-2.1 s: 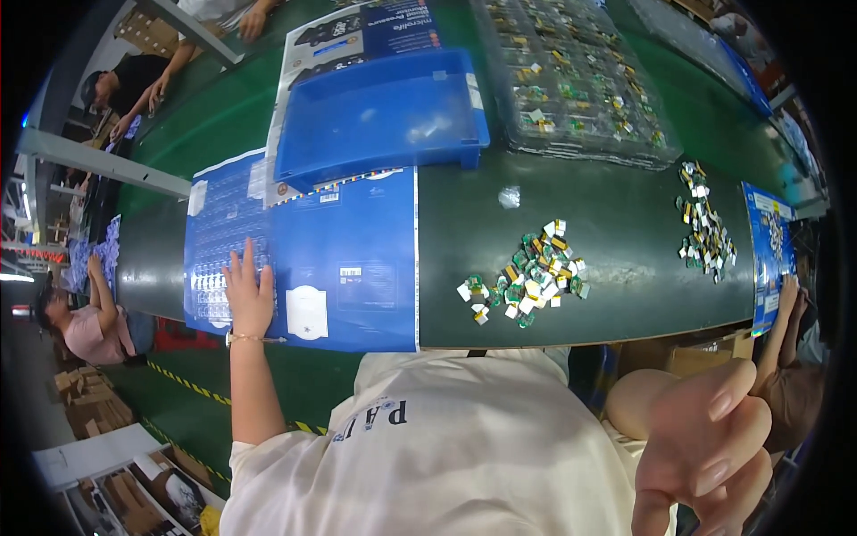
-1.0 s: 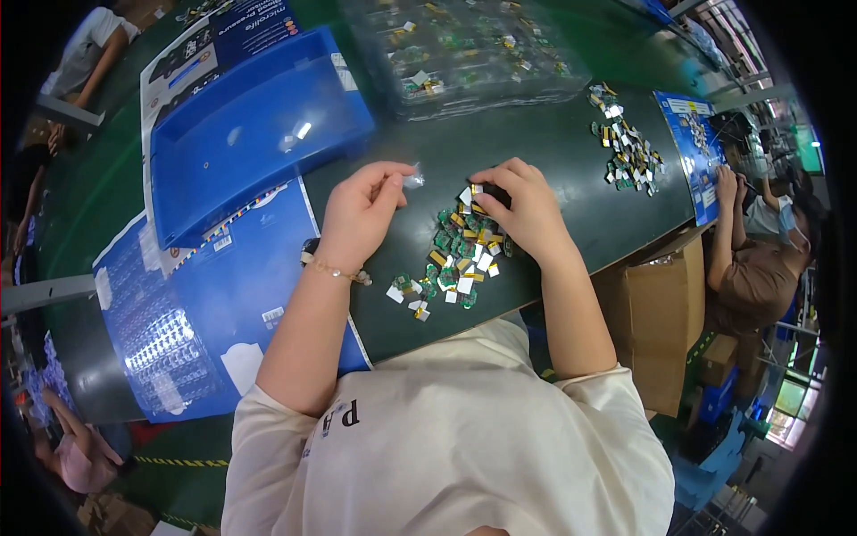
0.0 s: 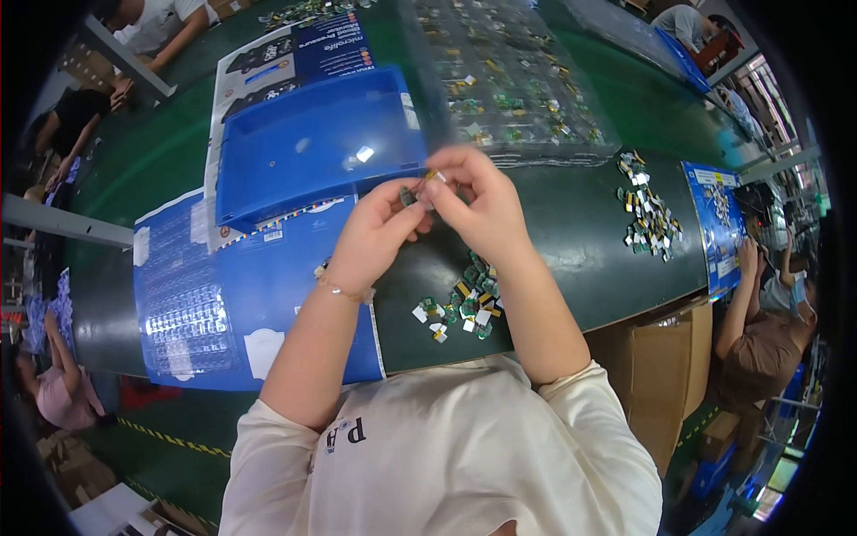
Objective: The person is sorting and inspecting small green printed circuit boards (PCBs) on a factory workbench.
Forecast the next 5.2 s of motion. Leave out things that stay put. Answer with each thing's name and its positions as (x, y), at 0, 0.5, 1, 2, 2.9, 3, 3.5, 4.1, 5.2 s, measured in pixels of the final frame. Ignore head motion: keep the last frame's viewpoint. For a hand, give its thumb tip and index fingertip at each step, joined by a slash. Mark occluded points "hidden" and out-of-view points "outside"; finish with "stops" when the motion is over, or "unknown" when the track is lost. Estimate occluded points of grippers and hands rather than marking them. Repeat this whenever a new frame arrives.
green circuit board with small display: (418, 192) (394, 198) (403, 203) (379, 197) (388, 192) (402, 201) (425, 218) (424, 231) (420, 215)
left hand: (421, 204)/(424, 178) (400, 218)/(403, 175) (412, 227)/(414, 185) (398, 211)/(398, 209) (388, 205)/(399, 192) (401, 214)/(412, 202) (417, 229)/(426, 219) (420, 237)/(426, 231) (399, 218)/(414, 217)
right hand: (431, 188)/(433, 163) (433, 215)/(418, 198) (426, 223)/(423, 206) (410, 205)/(401, 187) (421, 194)/(413, 167) (430, 207)/(421, 178) (442, 233)/(447, 231) (434, 241)/(440, 238) (426, 227)/(434, 226)

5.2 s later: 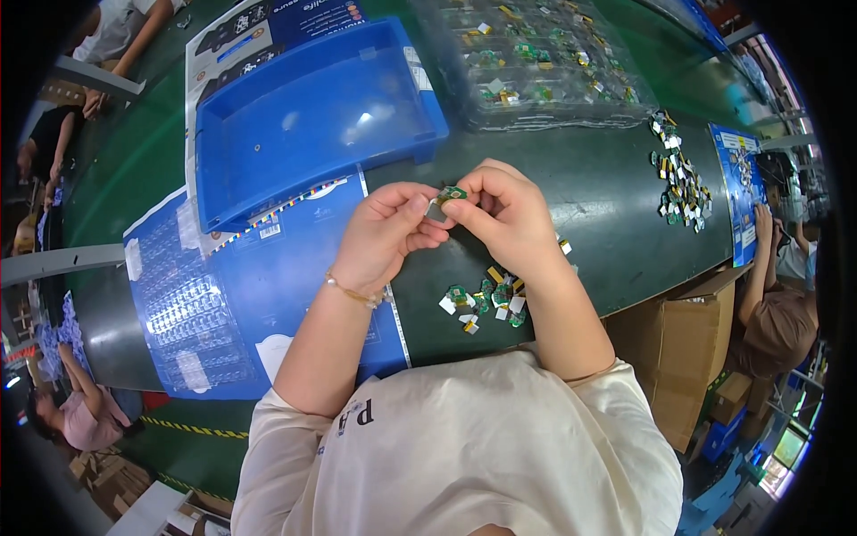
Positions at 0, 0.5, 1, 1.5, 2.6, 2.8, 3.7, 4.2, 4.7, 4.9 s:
green circuit board with small display: (446, 201) (445, 198) (443, 195) (444, 185) (427, 178) (410, 171) (415, 213) stops
left hand: (415, 198)/(433, 194) (415, 196)/(433, 191) (426, 202)/(435, 197) (422, 201)/(432, 195) (418, 192)/(424, 179) (404, 181)/(411, 170) (409, 193)/(404, 189) (411, 192)/(409, 174) (442, 220)/(439, 201) (465, 307)/(473, 270)
right hand: (449, 207)/(459, 206) (449, 206)/(463, 201) (449, 202)/(469, 199) (450, 194)/(456, 188) (453, 196)/(459, 194) (478, 185)/(480, 179) (491, 183)/(510, 179) (473, 186)/(494, 184) (518, 192)/(539, 180) (512, 323)/(505, 241)

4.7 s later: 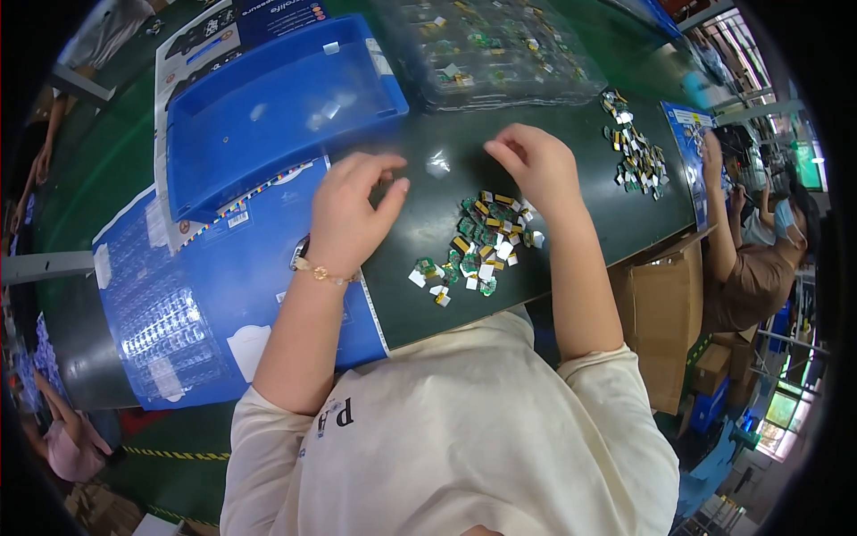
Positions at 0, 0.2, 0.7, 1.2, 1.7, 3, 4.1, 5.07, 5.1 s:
green circuit board with small display: (381, 185) (381, 185) (388, 182) (348, 186) (314, 191) stops
green circuit board with small display: hidden hidden hidden (416, 225) (403, 180) (378, 154) (413, 178) (403, 173) (404, 172)
pile of small green circuit boards: (478, 245) (466, 256) (449, 231) (454, 239) stops
left hand: (404, 195)/(400, 177) (433, 280)/(438, 242) (391, 187)/(393, 161) (355, 170)/(359, 165) (392, 188)/(396, 181) (371, 171)/(371, 157) (395, 185)/(404, 173) (376, 174)/(395, 170) (375, 174)/(394, 169)
right hand: (475, 166)/(494, 155) (481, 293)/(466, 212) (427, 248)/(439, 201) (439, 230)/(441, 222) (412, 166)/(407, 163) (403, 168)/(405, 155) (426, 168)/(425, 167) (412, 172)/(423, 160) (412, 171)/(423, 160)

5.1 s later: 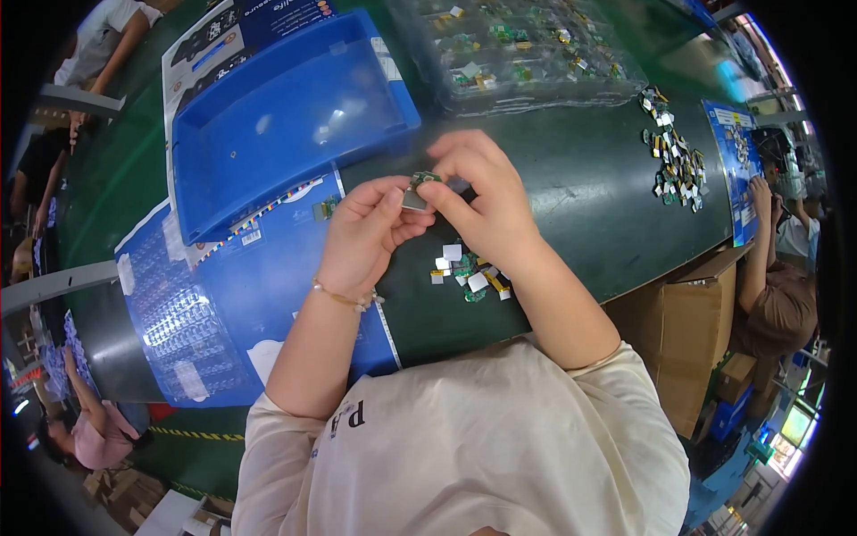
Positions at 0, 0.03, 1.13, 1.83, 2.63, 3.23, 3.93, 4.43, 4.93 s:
left hand: (391, 192)/(412, 185) (390, 192)/(411, 184) (389, 189)/(412, 179) (389, 187)/(413, 179) (390, 186)/(414, 176) (392, 187)/(413, 180) (403, 200)/(408, 178) (391, 194)/(401, 162) (388, 195)/(389, 159)
right hand: (429, 190)/(441, 178) (429, 190)/(442, 177) (425, 190)/(440, 181) (425, 190)/(443, 179) (421, 189)/(438, 178) (423, 189)/(441, 184) (423, 190)/(441, 171) (416, 201)/(429, 151) (417, 206)/(419, 163)

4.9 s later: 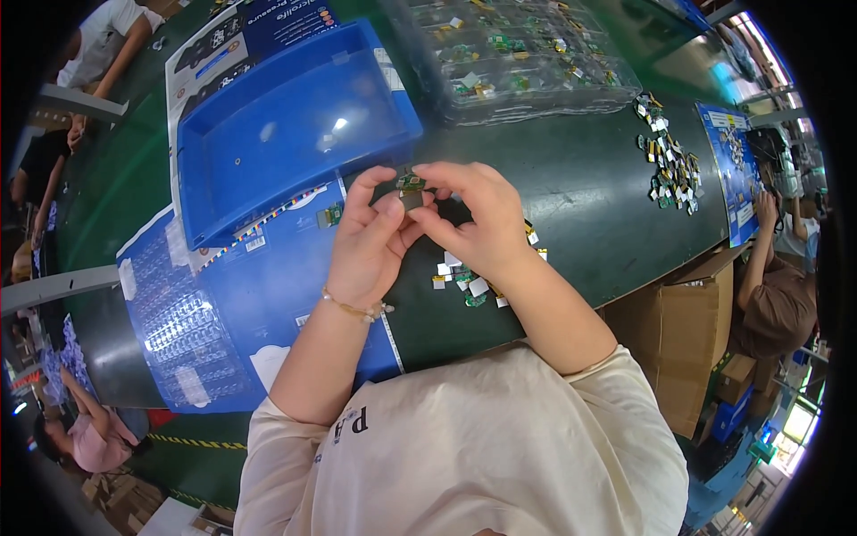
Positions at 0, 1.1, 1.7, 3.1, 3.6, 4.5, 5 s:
left hand: (391, 203)/(391, 167) (397, 202)/(392, 169) (378, 209)/(389, 182) (409, 217)/(406, 193) (402, 207)/(396, 176) (403, 205)/(403, 194) (414, 198)/(408, 186)
right hand: (419, 213)/(421, 171) (433, 198)/(440, 192) (424, 212)/(417, 197) (433, 197)/(439, 192) (432, 209)/(435, 203) (467, 181)/(470, 158) (514, 214)/(500, 196)

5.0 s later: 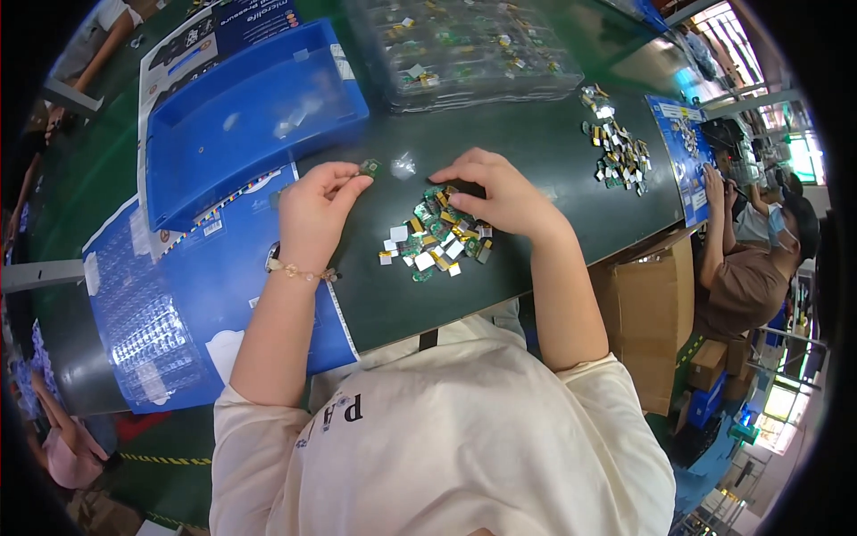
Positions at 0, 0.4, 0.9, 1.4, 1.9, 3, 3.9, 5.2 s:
green circuit board with small display: hidden (447, 200) (454, 199) (394, 159) (341, 140) (359, 158) (381, 172) (387, 177)
left hand: (361, 180)/(357, 171) (349, 182)/(347, 163) (359, 188)/(365, 177) (394, 191)/(407, 191) (346, 150)/(359, 138) (355, 166)/(369, 164) (372, 178)/(378, 165) (356, 181)/(374, 171)
right hand: (458, 195)/(444, 178) (452, 207)/(445, 192) (454, 204)/(456, 189) (409, 149)/(402, 131) (374, 166)/(363, 147) (376, 174)/(383, 159) (380, 155)/(369, 142) (388, 185)/(406, 177)

